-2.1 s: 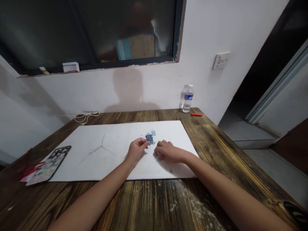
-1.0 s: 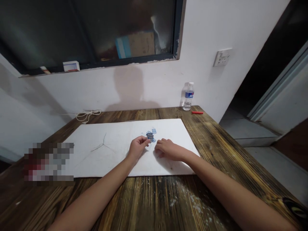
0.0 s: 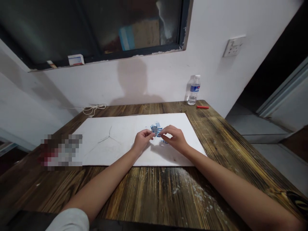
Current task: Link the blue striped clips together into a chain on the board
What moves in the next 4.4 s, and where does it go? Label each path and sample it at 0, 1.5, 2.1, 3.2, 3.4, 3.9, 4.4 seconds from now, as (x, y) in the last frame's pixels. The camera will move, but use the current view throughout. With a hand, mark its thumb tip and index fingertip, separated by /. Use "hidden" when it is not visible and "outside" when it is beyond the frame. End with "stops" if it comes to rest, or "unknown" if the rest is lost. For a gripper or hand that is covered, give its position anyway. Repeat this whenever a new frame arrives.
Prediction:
blue striped clip: hidden (162, 140) (166, 139) (159, 135) (160, 133) (157, 135) hidden
right hand: (162, 134)/(158, 135) (158, 146)/(158, 140) (159, 143)/(163, 139) (161, 139)/(158, 139) (163, 137)/(159, 136) stops

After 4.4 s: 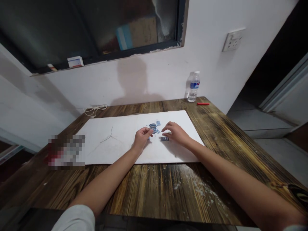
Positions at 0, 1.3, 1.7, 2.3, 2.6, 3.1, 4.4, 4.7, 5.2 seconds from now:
blue striped clip: (165, 139) (164, 138) (164, 140) (161, 135) (158, 132) hidden hidden hidden hidden
blue striped clip: hidden hidden hidden hidden hidden hidden (172, 137) (172, 136) (164, 130)
left hand: (154, 130)/(152, 133) (155, 130)/(152, 133) (154, 130)/(152, 134) (155, 131)/(152, 134) (156, 132)/(154, 135) (159, 137)/(155, 138) (155, 131)/(152, 132) stops
right hand: (163, 134)/(161, 132) (167, 140)/(165, 138) (167, 140)/(166, 139) (163, 135)/(163, 135) (159, 132)/(163, 132) (158, 134)/(160, 134) (175, 141)/(174, 136) (175, 140)/(175, 137) (166, 130)/(165, 130)

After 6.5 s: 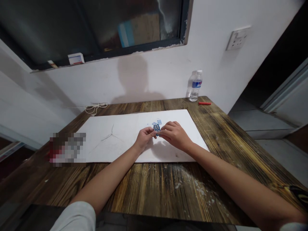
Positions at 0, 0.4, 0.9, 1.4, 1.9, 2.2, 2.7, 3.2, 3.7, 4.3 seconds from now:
bunch of blue striped clips: (157, 128) (155, 127) (155, 127) (155, 127) (154, 127) (155, 127) (156, 129) (157, 128) (158, 130) (148, 123)
blue striped clip: hidden hidden (169, 135) (168, 138) (167, 138) (165, 139) (162, 135) (158, 133) hidden hidden
left hand: (157, 132)/(154, 133) (156, 130)/(153, 131) (156, 130)/(153, 131) (156, 129)/(153, 131) (156, 129)/(153, 131) (156, 129)/(153, 131) (157, 130)/(154, 132) (158, 132)/(155, 134) (158, 133)/(155, 134) (149, 125)/(147, 127)
right hand: (160, 135)/(158, 134) (164, 133)/(162, 130) (171, 142)/(168, 135) (170, 142)/(168, 136) (171, 141)/(168, 137) (170, 140)/(166, 139) (166, 135)/(159, 133) (162, 133)/(158, 135) (163, 132)/(159, 132) (158, 142)/(153, 129)

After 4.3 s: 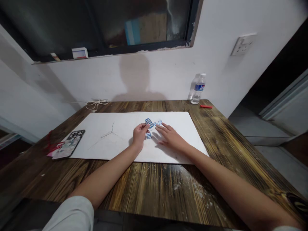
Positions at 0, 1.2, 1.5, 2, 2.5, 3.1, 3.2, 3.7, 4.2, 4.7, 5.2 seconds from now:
bunch of blue striped clips: (149, 123) (151, 123) (155, 126) (157, 128) (157, 127) (151, 123) stops
blue striped clip: hidden hidden hidden hidden hidden (159, 131) (159, 132) (161, 135) (163, 137) (165, 139) (166, 138)
left hand: (150, 125)/(149, 126) (152, 125)/(149, 127) (156, 128)/(153, 130) (158, 131)/(156, 132) (158, 130)/(155, 131) (152, 125)/(149, 127) stops
right hand: (158, 142)/(154, 129) (158, 143)/(157, 141) (160, 136)/(158, 137) (165, 134)/(157, 129) (165, 134)/(157, 128) (161, 139)/(157, 134) (162, 139)/(158, 137) (165, 136)/(163, 138) (165, 140)/(160, 135) (169, 142)/(164, 138) (167, 140)/(165, 138)

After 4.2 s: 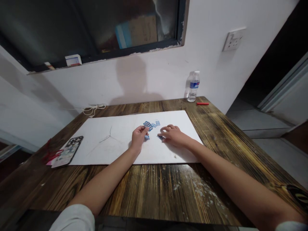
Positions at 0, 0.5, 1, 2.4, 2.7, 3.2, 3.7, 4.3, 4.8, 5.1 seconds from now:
bunch of blue striped clips: (148, 125) (148, 126) (148, 125) (158, 134) (159, 135) (145, 124) (143, 124) (143, 125) (150, 126) (150, 125)
blue striped clip: (147, 137) (147, 137) (147, 137) (147, 137) (147, 137) (147, 137) (147, 137) (146, 137) (152, 130) (151, 130)
left hand: (149, 128)/(147, 129) (150, 128)/(147, 129) (150, 128)/(147, 129) (159, 137)/(156, 138) (159, 138)/(157, 139) (146, 125)/(144, 127) (144, 125)/(143, 126) (145, 126)/(143, 127) (151, 127)/(149, 128) (150, 127)/(148, 128)
right hand: (163, 141)/(158, 135) (167, 142)/(162, 139) (165, 141)/(163, 139) (158, 136)/(159, 133) (159, 137)/(162, 136) (159, 135)/(158, 136) (151, 138)/(147, 134) (148, 135)/(148, 135) (153, 126)/(153, 122) (154, 123)/(154, 121)

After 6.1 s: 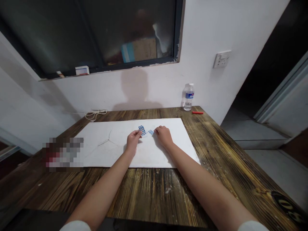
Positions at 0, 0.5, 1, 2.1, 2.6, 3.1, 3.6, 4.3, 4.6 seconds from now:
blue striped clip: (155, 131) (146, 132) hidden hidden hidden hidden hidden hidden hidden
right hand: (156, 130)/(155, 132) (148, 132)/(146, 131) (149, 132)/(146, 129) (152, 133)/(149, 133) (154, 132)/(150, 129) (149, 134)/(145, 134) (147, 135)/(144, 134) (150, 143)/(154, 137) (150, 145)/(154, 140)

